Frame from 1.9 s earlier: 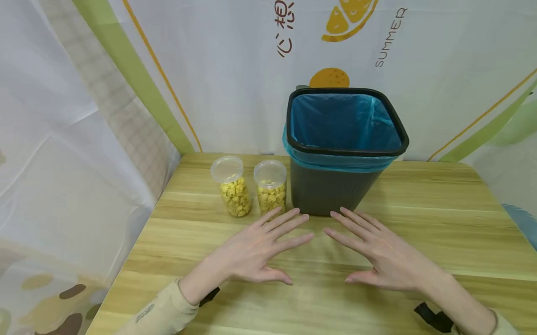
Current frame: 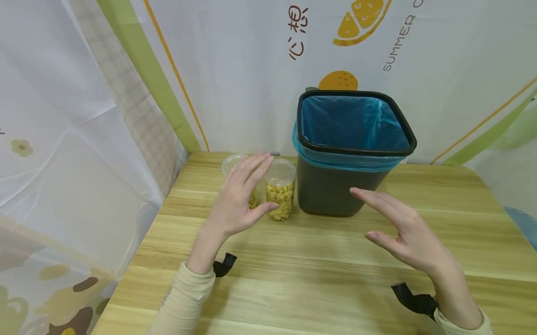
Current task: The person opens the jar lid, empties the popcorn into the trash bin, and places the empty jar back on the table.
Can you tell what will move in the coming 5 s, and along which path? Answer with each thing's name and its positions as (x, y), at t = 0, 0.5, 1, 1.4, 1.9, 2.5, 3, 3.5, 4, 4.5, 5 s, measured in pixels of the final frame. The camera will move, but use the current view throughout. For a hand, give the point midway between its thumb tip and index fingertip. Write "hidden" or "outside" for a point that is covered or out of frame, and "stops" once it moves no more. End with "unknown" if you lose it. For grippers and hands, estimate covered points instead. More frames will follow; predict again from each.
clear plastic jar: (239, 181) (239, 181) (239, 181) (239, 181) (244, 184) (245, 184) (244, 184) (243, 181) (240, 173) (246, 172) (262, 175)
clear plastic jar lid: (235, 165) (235, 165) (235, 165) (235, 165) (238, 166) (238, 165) (238, 165) (237, 160) (239, 152) (251, 152) (270, 160)
portion of yellow popcorn: (253, 200) (253, 200) (253, 200) (253, 200) (248, 194) (249, 192) (248, 192) (246, 187) (244, 178) (247, 177) (260, 182)
left hand: (272, 183) (255, 170) (243, 164) (233, 163) (237, 173) (238, 178) (240, 180) (238, 177) (236, 168) (242, 172) (259, 179)

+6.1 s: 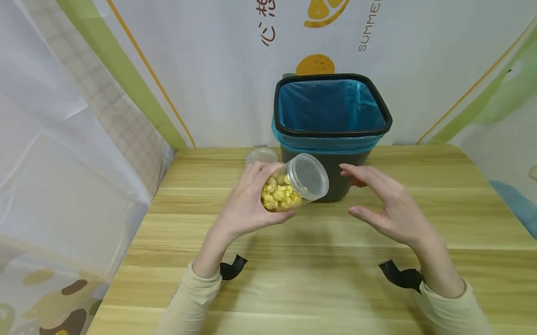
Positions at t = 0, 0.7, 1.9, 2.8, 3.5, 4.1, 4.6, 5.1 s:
clear plastic jar: (289, 188) (320, 192) (313, 191) (308, 189) stops
clear plastic jar lid: (309, 176) (347, 184) (350, 185) (346, 186) stops
portion of yellow popcorn: (280, 193) (312, 197) (314, 197) (310, 195) stops
left hand: (286, 192) (314, 194) (316, 192) (312, 191) stops
right hand: (340, 189) (349, 181) (344, 184) (342, 186) (340, 188) (342, 190) (342, 182) (341, 191)

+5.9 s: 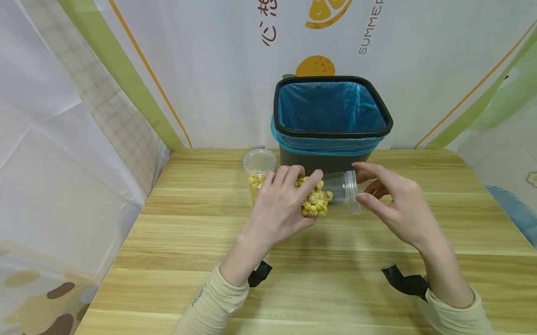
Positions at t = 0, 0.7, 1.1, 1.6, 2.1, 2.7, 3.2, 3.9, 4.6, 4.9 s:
clear plastic jar lid: (352, 190) (352, 189) (352, 192) (353, 192) (353, 192) (354, 194) (360, 191) (379, 182) (391, 178) (394, 180)
right hand: (350, 179) (349, 190) (350, 198) (351, 193) (346, 195) (346, 201) (355, 196) (372, 183) (379, 177) (378, 179)

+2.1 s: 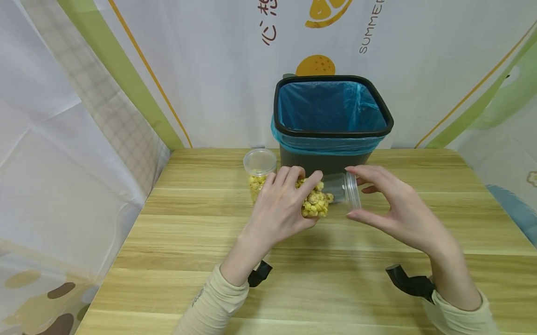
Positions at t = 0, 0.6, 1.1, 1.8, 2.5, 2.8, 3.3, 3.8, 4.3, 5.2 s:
clear plastic jar lid: (353, 192) (355, 194) (361, 191) (379, 181) (392, 178) (394, 180) (392, 186) (388, 195) (384, 203) (381, 206)
right hand: (346, 194) (346, 201) (356, 195) (373, 183) (379, 176) (378, 179) (377, 185) (373, 194) (373, 204) (369, 206)

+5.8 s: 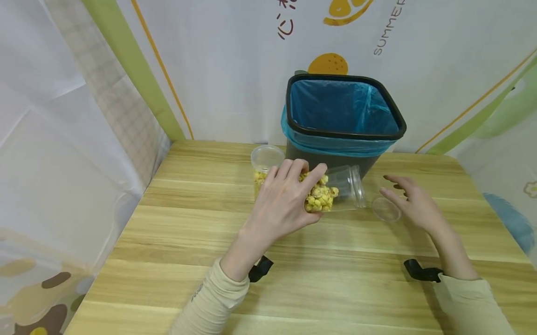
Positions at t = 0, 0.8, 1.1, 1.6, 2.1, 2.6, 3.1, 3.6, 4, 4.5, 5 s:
clear plastic jar: (315, 190) (312, 187) (311, 185) (309, 184) (309, 183) (310, 183) (305, 175) (296, 151) (293, 131) (290, 106) (290, 86)
portion of yellow popcorn: (319, 196) (316, 194) (314, 192) (311, 190) (311, 190) (312, 189) (307, 182) (299, 157) (296, 138) (294, 114) (299, 96)
left hand: (319, 191) (317, 189) (315, 188) (312, 186) (312, 184) (313, 184) (306, 177) (298, 150) (297, 132) (295, 106) (298, 89)
right hand: (380, 183) (400, 140) (406, 125) (394, 119) (387, 113) (384, 117) (387, 114) stops

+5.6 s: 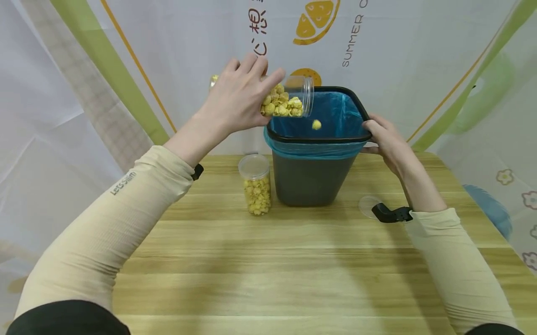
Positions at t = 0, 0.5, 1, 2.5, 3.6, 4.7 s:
clear plastic jar: (262, 95) (267, 90) (270, 86) (270, 83) (275, 79) (284, 70)
portion of yellow popcorn: (279, 103) (283, 101) (286, 101) (287, 103) (293, 105) hidden
left hand: (268, 95) (274, 92) (275, 91) (275, 86) (280, 78) (288, 80)

